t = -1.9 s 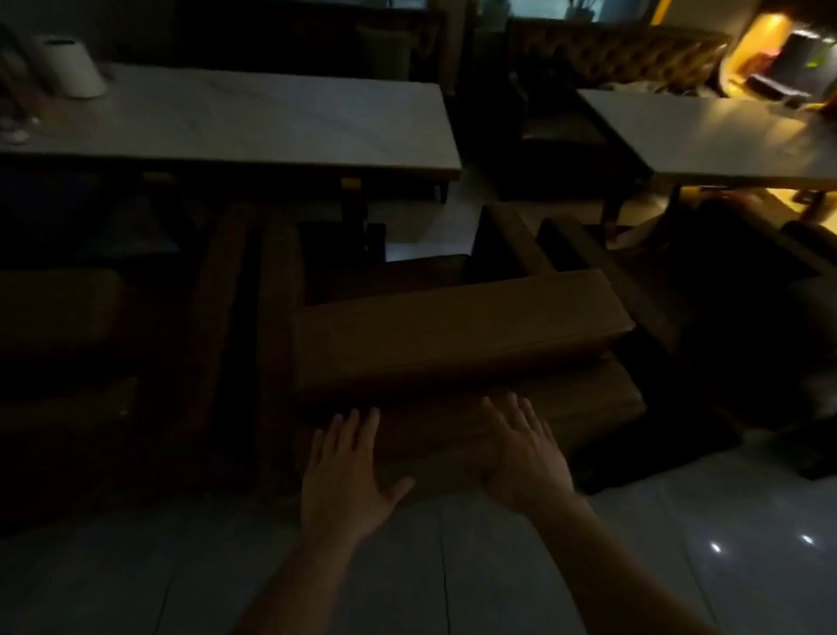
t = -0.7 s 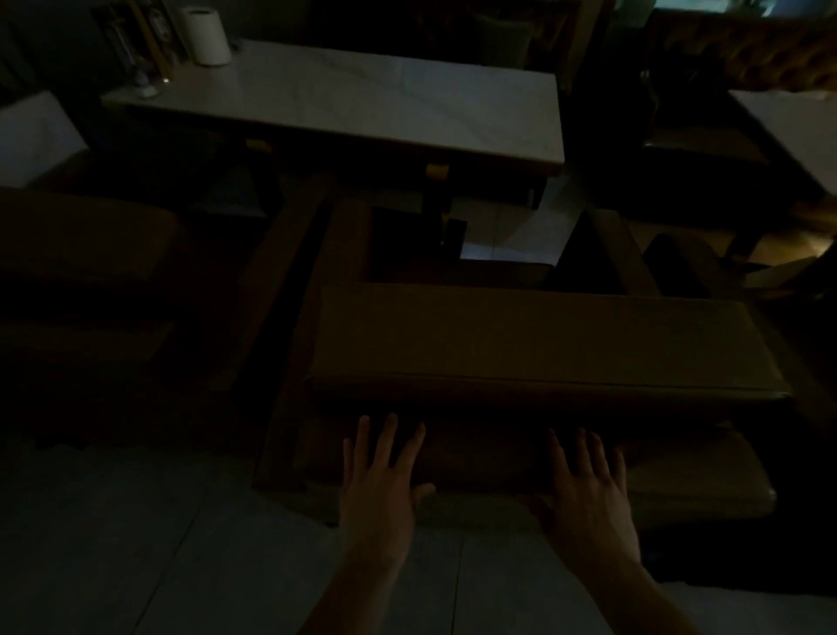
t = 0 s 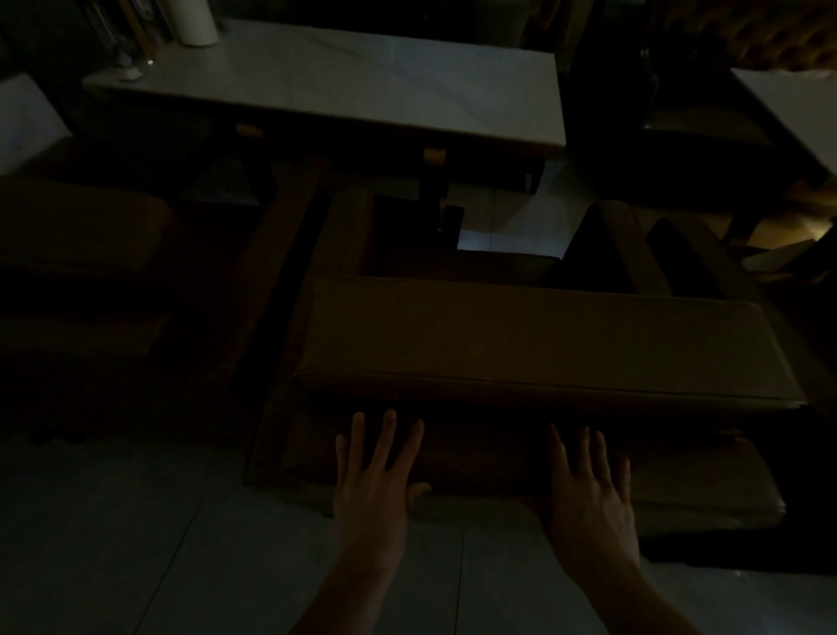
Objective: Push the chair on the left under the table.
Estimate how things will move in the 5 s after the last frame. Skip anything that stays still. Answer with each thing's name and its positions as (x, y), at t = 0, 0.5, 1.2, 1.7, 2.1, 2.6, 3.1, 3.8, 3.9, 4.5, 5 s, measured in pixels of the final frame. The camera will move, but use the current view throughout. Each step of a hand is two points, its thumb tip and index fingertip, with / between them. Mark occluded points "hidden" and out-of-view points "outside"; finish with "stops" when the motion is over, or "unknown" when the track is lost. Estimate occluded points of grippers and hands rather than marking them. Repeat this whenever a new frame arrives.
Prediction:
brown leather armchair: (530, 351) (562, 306) (568, 303) outside stops
brown leather armchair: (785, 308) (785, 308) (785, 308) (785, 308) (785, 308) (785, 308) (785, 308) outside outside outside outside
left hand: (427, 497)/(417, 429) (463, 420)/(453, 363) (464, 418)/(453, 365) (599, 419)/(562, 343) outside outside outside outside outside outside outside
right hand: (517, 483)/(558, 420) (543, 418)/(581, 361) (545, 423)/(581, 365) (628, 429)/(664, 358) outside outside outside outside outside outside outside

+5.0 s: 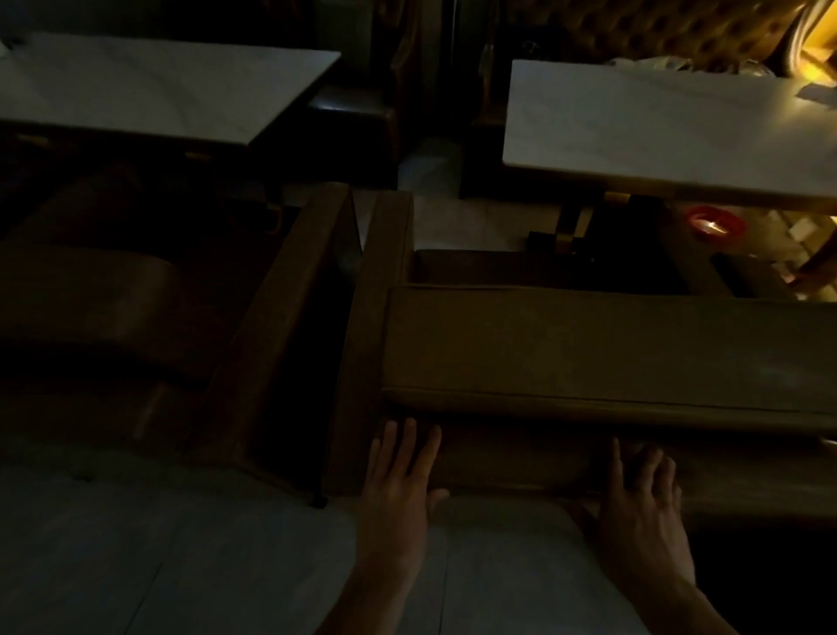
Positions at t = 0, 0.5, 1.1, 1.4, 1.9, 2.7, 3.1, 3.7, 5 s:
brown leather armchair: (608, 360) (599, 347) (525, 338) stops
left hand: (447, 502)/(435, 434) (455, 488)/(434, 426) (698, 598)/(615, 455) outside unknown
right hand: (564, 488)/(622, 440) (577, 503)/(621, 438) (775, 631)/outside outside unknown

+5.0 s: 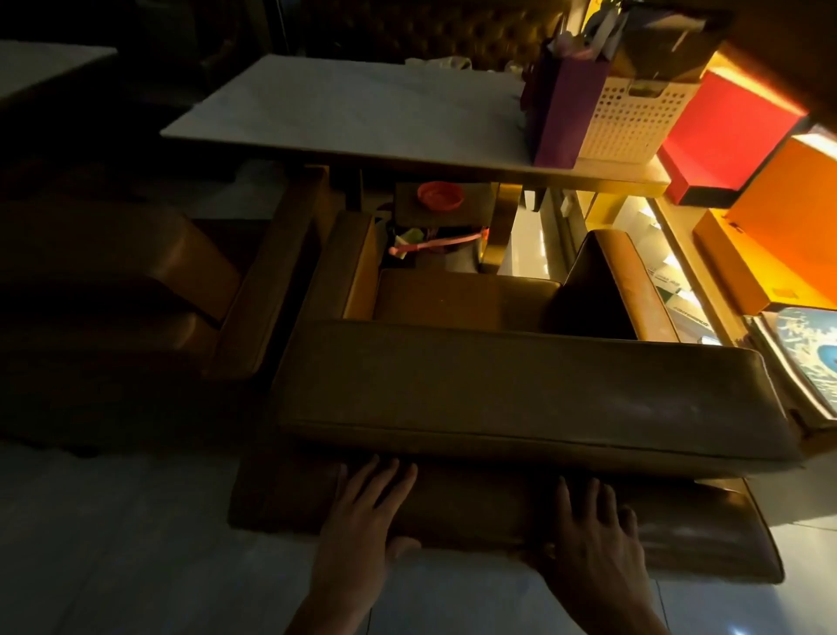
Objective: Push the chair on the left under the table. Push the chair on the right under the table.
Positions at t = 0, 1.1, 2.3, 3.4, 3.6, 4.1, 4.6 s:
brown leather armchair: (523, 399) (532, 319) (541, 321) (516, 326) (514, 327) (550, 324) (550, 324)
left hand: (422, 550)/(415, 469) (465, 413)/(455, 357) (469, 396)/(462, 343) (473, 403)/(459, 350) (474, 396)/(460, 343) (397, 397)/(377, 343) (16, 406)/(34, 325)
right hand: (510, 548)/(559, 471) (537, 411)/(576, 355) (540, 401)/(576, 364) (557, 399)/(580, 347) (557, 402)/(580, 348) (454, 399)/(482, 342) (99, 411)/(172, 329)

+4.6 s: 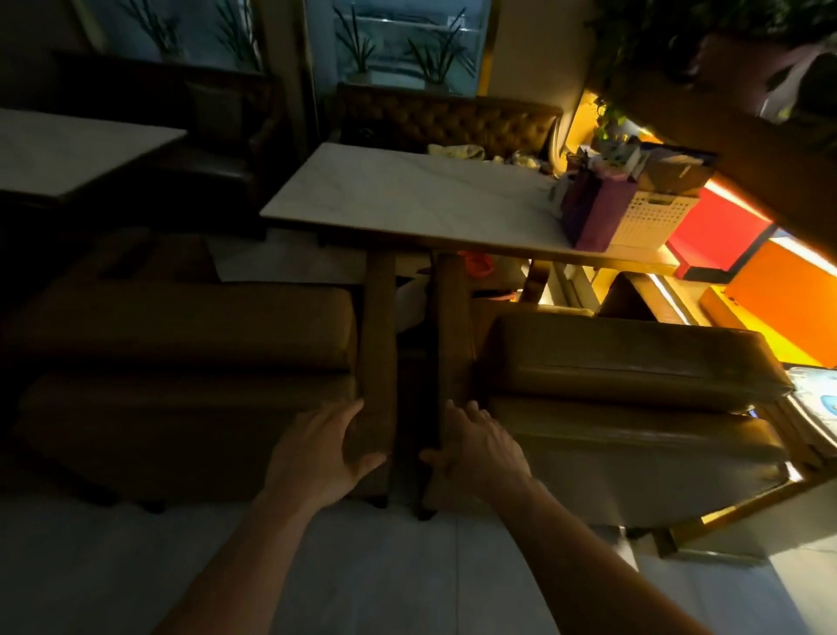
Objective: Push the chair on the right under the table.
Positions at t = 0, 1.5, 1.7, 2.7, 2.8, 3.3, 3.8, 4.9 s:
brown leather armchair: (196, 334) (282, 346) (282, 349) (291, 363) (290, 364) (291, 365) (277, 370) (283, 347)
left hand: (387, 451)/(363, 393) (129, 414)/(132, 377) (128, 412)/(132, 378) (111, 430)/(120, 389) (111, 429)/(119, 389) (107, 436)/(118, 394) (105, 441)/(117, 398) (125, 407)/(134, 372)
right hand: (425, 454)/(447, 394) (249, 406)/(305, 374) (247, 407)/(303, 376) (214, 423)/(265, 394) (214, 425)/(267, 397) (222, 428)/(266, 398) (218, 426)/(263, 396) (234, 406)/(274, 377)

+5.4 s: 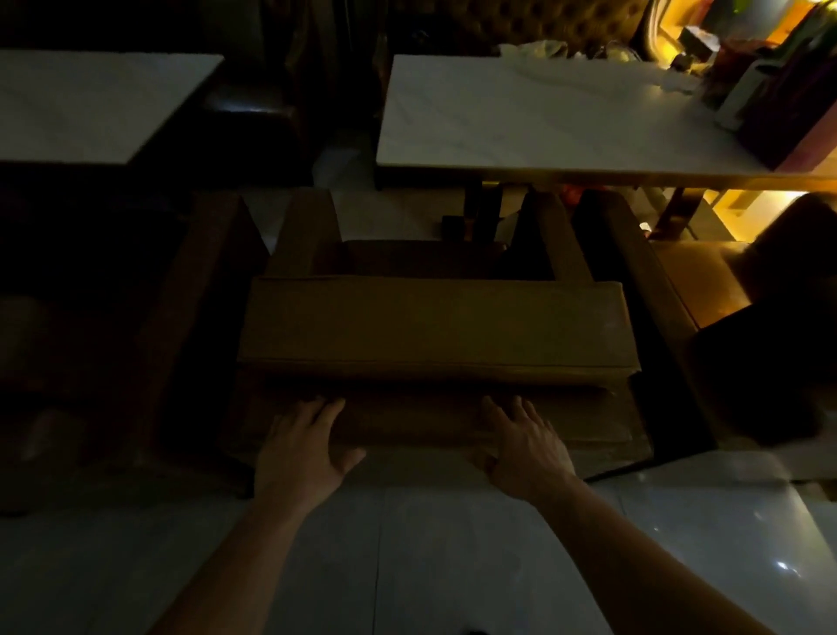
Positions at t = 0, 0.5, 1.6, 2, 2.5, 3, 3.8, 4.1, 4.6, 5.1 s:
brown leather armchair: (85, 347) (85, 347) (85, 347) (85, 347) (86, 341) (85, 340) (90, 323) (79, 322) (52, 318) (30, 321)
left hand: (365, 440)/(340, 389) (113, 514)/(107, 430) outside outside outside outside outside outside outside outside
right hand: (464, 448)/(486, 390) (239, 528)/(286, 434) outside outside outside outside outside outside outside outside

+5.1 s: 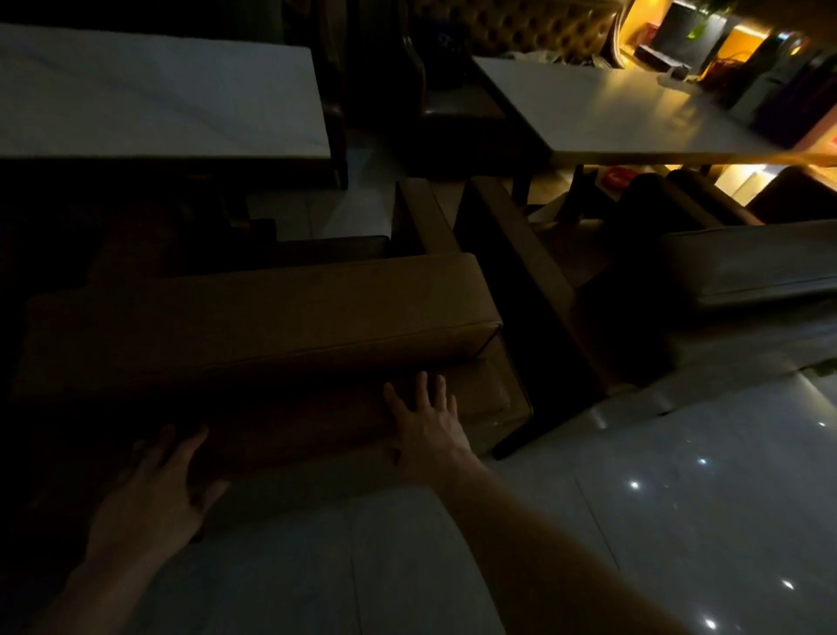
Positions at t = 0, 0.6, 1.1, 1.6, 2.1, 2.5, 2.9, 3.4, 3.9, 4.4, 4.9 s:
brown leather armchair: (268, 334) (328, 326) stops
left hand: (225, 470)/(201, 421) (171, 510)/(135, 442) outside unknown
right hand: (387, 455)/(390, 381) (328, 488)/(338, 407) outside outside outside outside outside outside outside outside outside

